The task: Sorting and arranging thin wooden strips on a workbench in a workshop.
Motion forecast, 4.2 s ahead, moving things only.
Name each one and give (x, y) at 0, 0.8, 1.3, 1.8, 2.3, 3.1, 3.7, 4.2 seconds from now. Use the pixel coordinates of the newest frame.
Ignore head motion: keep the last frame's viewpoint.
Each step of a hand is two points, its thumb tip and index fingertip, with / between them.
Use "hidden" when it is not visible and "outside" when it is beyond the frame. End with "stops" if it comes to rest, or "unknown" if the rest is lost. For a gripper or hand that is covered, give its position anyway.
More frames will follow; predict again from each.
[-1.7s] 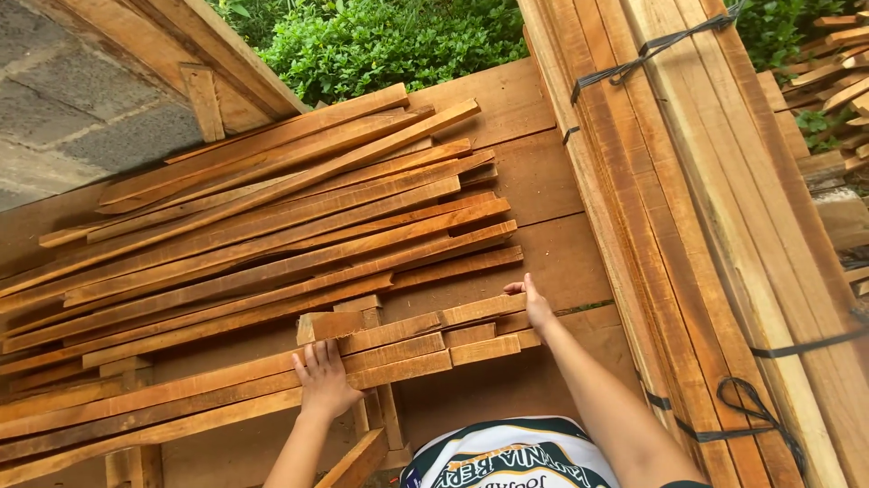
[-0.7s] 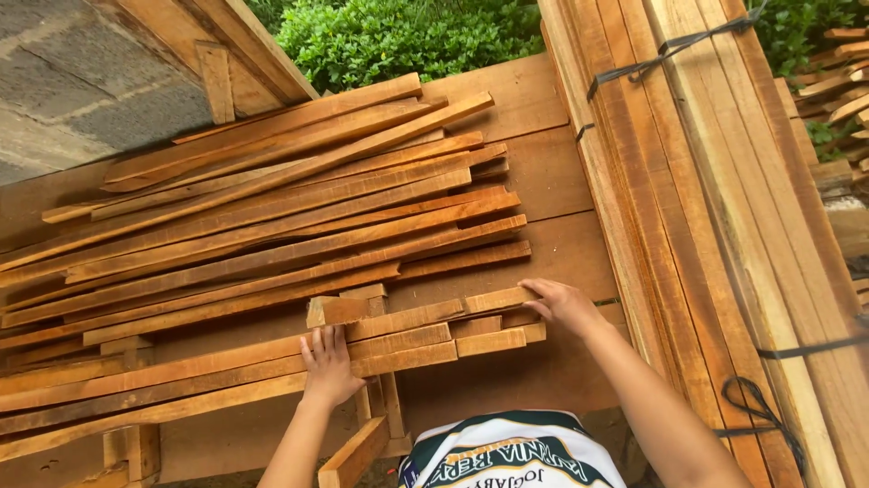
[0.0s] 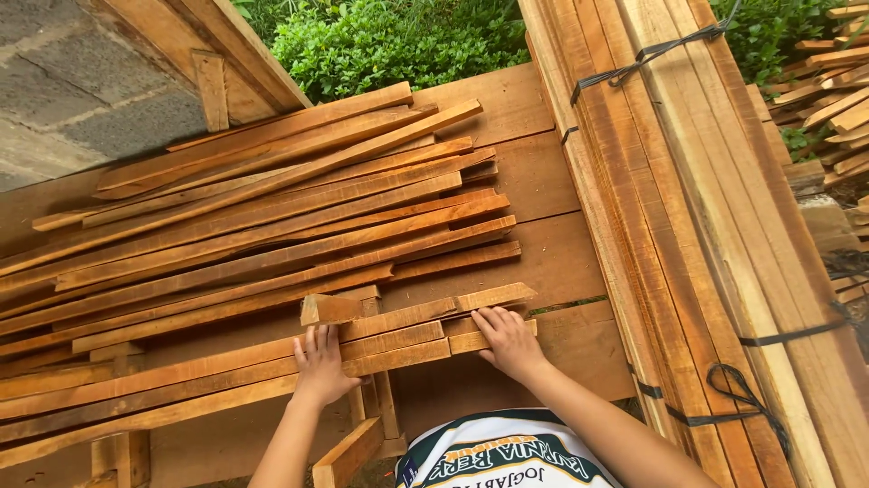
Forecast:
long orange wooden strip: (193, 367) (193, 367) (193, 367) (193, 367) (193, 367) (199, 364) (233, 350) (244, 345)
dark-stained wooden strip: (193, 388) (213, 384) stops
light wooden strip with wavy edge: (213, 401) (239, 398) (229, 396) stops
left hand: (358, 381)/(329, 325) (353, 383)/(318, 327) (357, 380)/(319, 324) (353, 380)/(320, 325) (366, 379)/(324, 322) (421, 321)/(416, 309) (483, 302)/(478, 291) (480, 290)/(479, 286)
right hand: (482, 352)/(476, 311) (563, 298)/(559, 293) (528, 308)/(532, 309) (538, 274)/(517, 277) (535, 280)/(516, 273) (523, 280)/(504, 278) (525, 280)/(505, 276) (527, 279)/(526, 273)

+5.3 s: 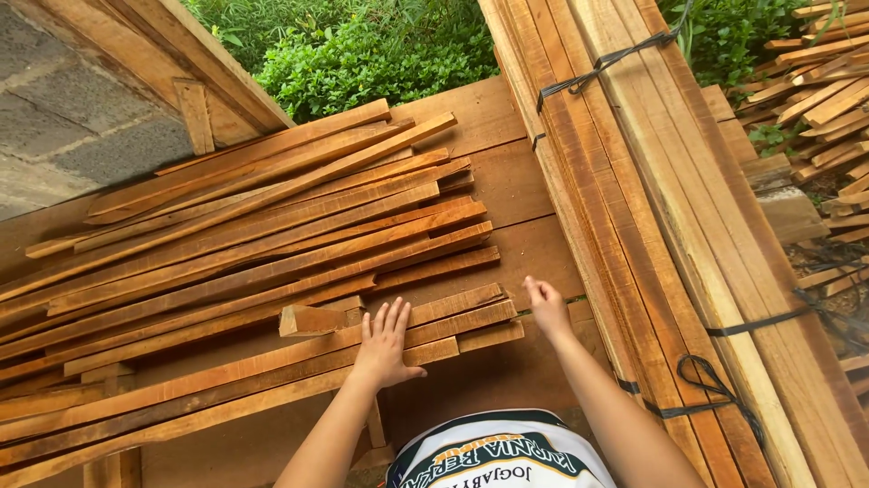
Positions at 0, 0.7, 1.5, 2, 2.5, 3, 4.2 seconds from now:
light wooden strip with wavy edge: (213, 416) (216, 415) (255, 399) stops
left hand: (424, 376)/(406, 304) (450, 359)/(443, 334) (493, 346)/(493, 321) (436, 364)/(417, 297) (430, 363)/(416, 297) (432, 364)/(419, 297) (271, 416)/(259, 357)
right hand: (526, 279)/(522, 286) (507, 281)/(488, 282) (510, 281)/(489, 275) (506, 284)/(496, 278) (504, 282)/(495, 278) (510, 276)/(493, 277) (363, 388)/(358, 342)

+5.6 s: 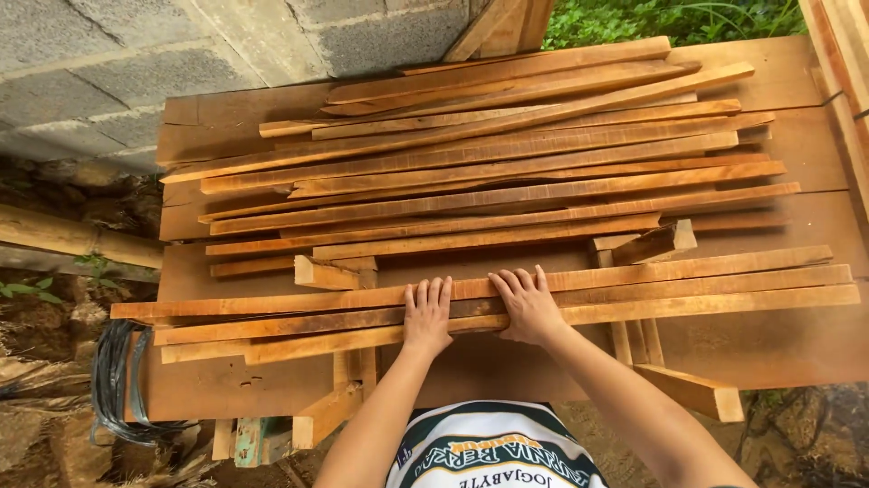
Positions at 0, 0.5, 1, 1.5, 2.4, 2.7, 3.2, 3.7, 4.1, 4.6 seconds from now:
dark-stained wooden strip: (489, 306) (489, 306) (489, 306) (493, 307) (476, 305) (476, 305) (466, 302) (464, 297) (510, 311) (510, 311)
light wooden strip with wavy edge: (536, 319) (536, 319) (536, 319) (542, 321) (526, 315) (526, 315) (514, 305) (513, 300) (510, 306) (515, 300)
left hand: (443, 338)/(446, 278) (443, 329)/(450, 281) (456, 336)/(454, 279) (448, 304)/(465, 302) (360, 419)/(376, 424) (262, 362)/(294, 341) (260, 333)/(278, 307) (257, 338)/(268, 311) (262, 340)/(267, 313) (258, 329)/(266, 303)
right hand: (506, 337)/(493, 274) (505, 337)/(490, 272) (501, 332)/(493, 269) (471, 304)/(510, 290) (396, 306)/(396, 299) (286, 330)/(286, 290) (252, 300)/(305, 291) (227, 291)/(280, 288) (253, 344)/(254, 279) (264, 351)/(243, 312)

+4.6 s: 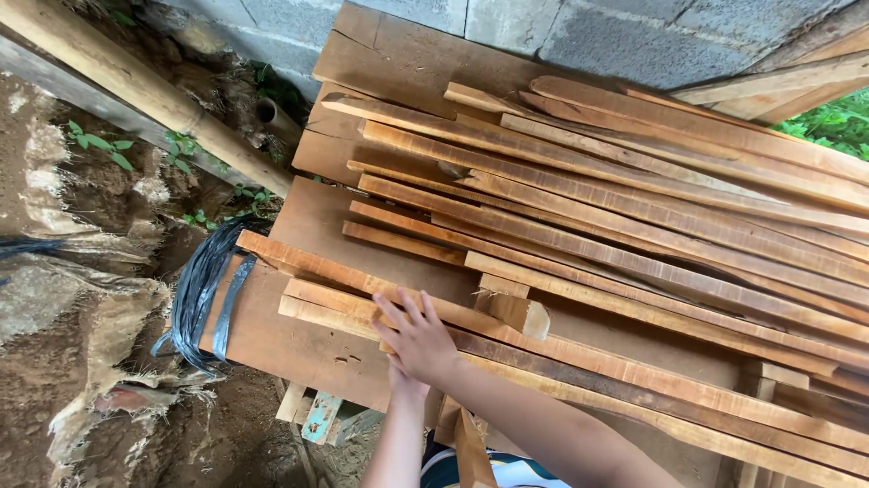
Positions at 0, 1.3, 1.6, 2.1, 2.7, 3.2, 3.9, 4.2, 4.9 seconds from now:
light wooden strip with wavy edge: (659, 422) (648, 429) (650, 422) (650, 444) (652, 457) (651, 468) (654, 462) (659, 445) (659, 446)
left hand: (384, 333)/(396, 304) (379, 345)/(392, 328) (374, 344)/(389, 322) (371, 348)/(396, 329) (404, 354)/(413, 352) (454, 462)/(460, 460) (574, 414)/(559, 418) (567, 407)/(555, 409) (547, 403)/(536, 406)
right hand: (394, 370)/(386, 317) (391, 361)/(389, 331) (389, 361)/(385, 327) (403, 371)/(399, 336) (593, 455)/(581, 461) (706, 478)/(670, 460) outside outside outside

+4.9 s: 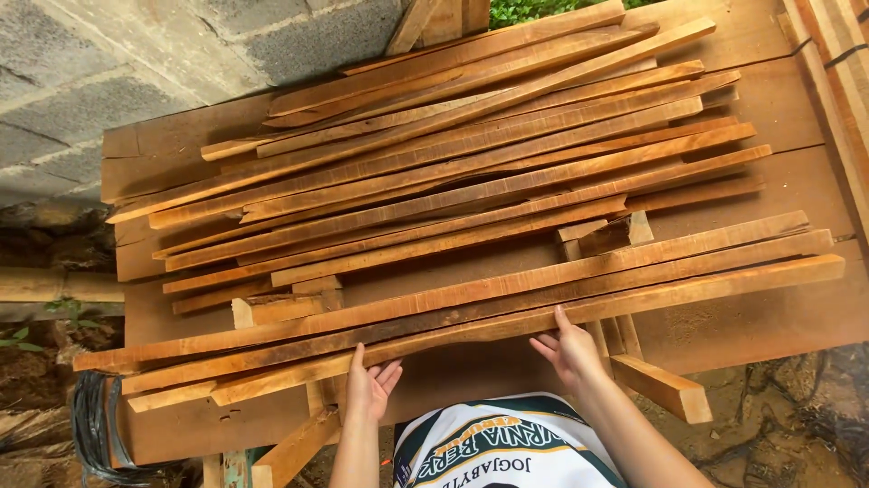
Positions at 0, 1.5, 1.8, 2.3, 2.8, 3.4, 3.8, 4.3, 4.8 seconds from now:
long orange wooden strip: (441, 297) (425, 308) (428, 309) (432, 303) (429, 315) (410, 298) (396, 299) (396, 299) (404, 292)
dark-stained wooden strip: (472, 310) (450, 323) (452, 322) (459, 317) (457, 328) (439, 314) (421, 312) (421, 312) (430, 306)
light wooden strip with wavy edge: (523, 323) (498, 324) (500, 324) (508, 324) (511, 336) (507, 313) (507, 313) (482, 313) (480, 314)
left hand: (360, 348)/(378, 352) (331, 308)/(365, 337) (331, 311)/(365, 337) (343, 314)/(365, 327) (350, 330)/(378, 330) (366, 409)/(379, 400) (295, 434)/(308, 429) (201, 358)/(248, 365) (218, 340)/(245, 352)
right hand: (563, 308)/(551, 323) (437, 310)/(446, 287) (441, 308)/(447, 285) (413, 302)/(449, 288) (413, 312)/(451, 294) (339, 346)/(333, 328) (255, 398)/(218, 346) (214, 361)/(213, 328) (172, 351)/(241, 330)

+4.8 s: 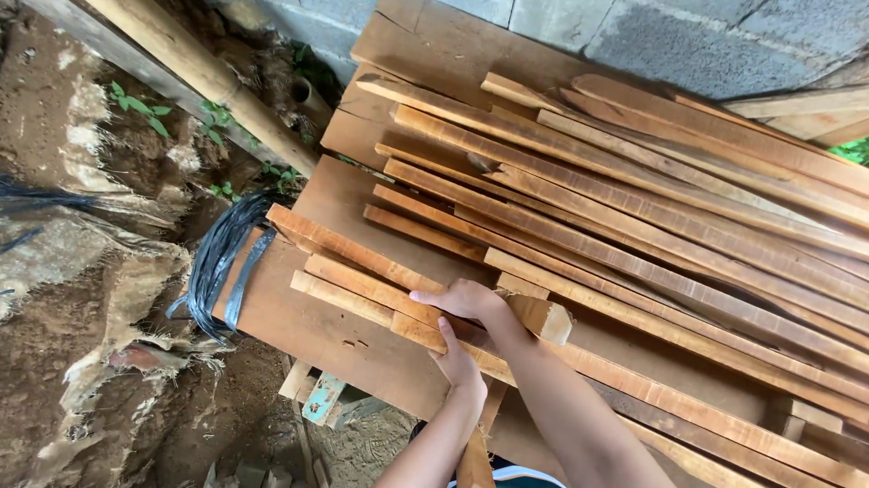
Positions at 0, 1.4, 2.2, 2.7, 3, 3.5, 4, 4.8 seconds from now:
light wooden strip with wavy edge: (659, 445) (625, 441) (629, 459) (643, 455) (636, 451) (620, 438) (635, 443) (632, 444)
left hand: (449, 315)/(442, 330) (442, 339)/(448, 357) (439, 447)/(449, 443) (567, 438)/(550, 432) (557, 422)/(546, 426) (541, 407)/(536, 418) (542, 404)/(540, 425) (604, 416)/(554, 415)
right hand: (411, 299)/(453, 307) (455, 347)/(466, 325) outside outside outside outside outside (615, 473)/(638, 398)

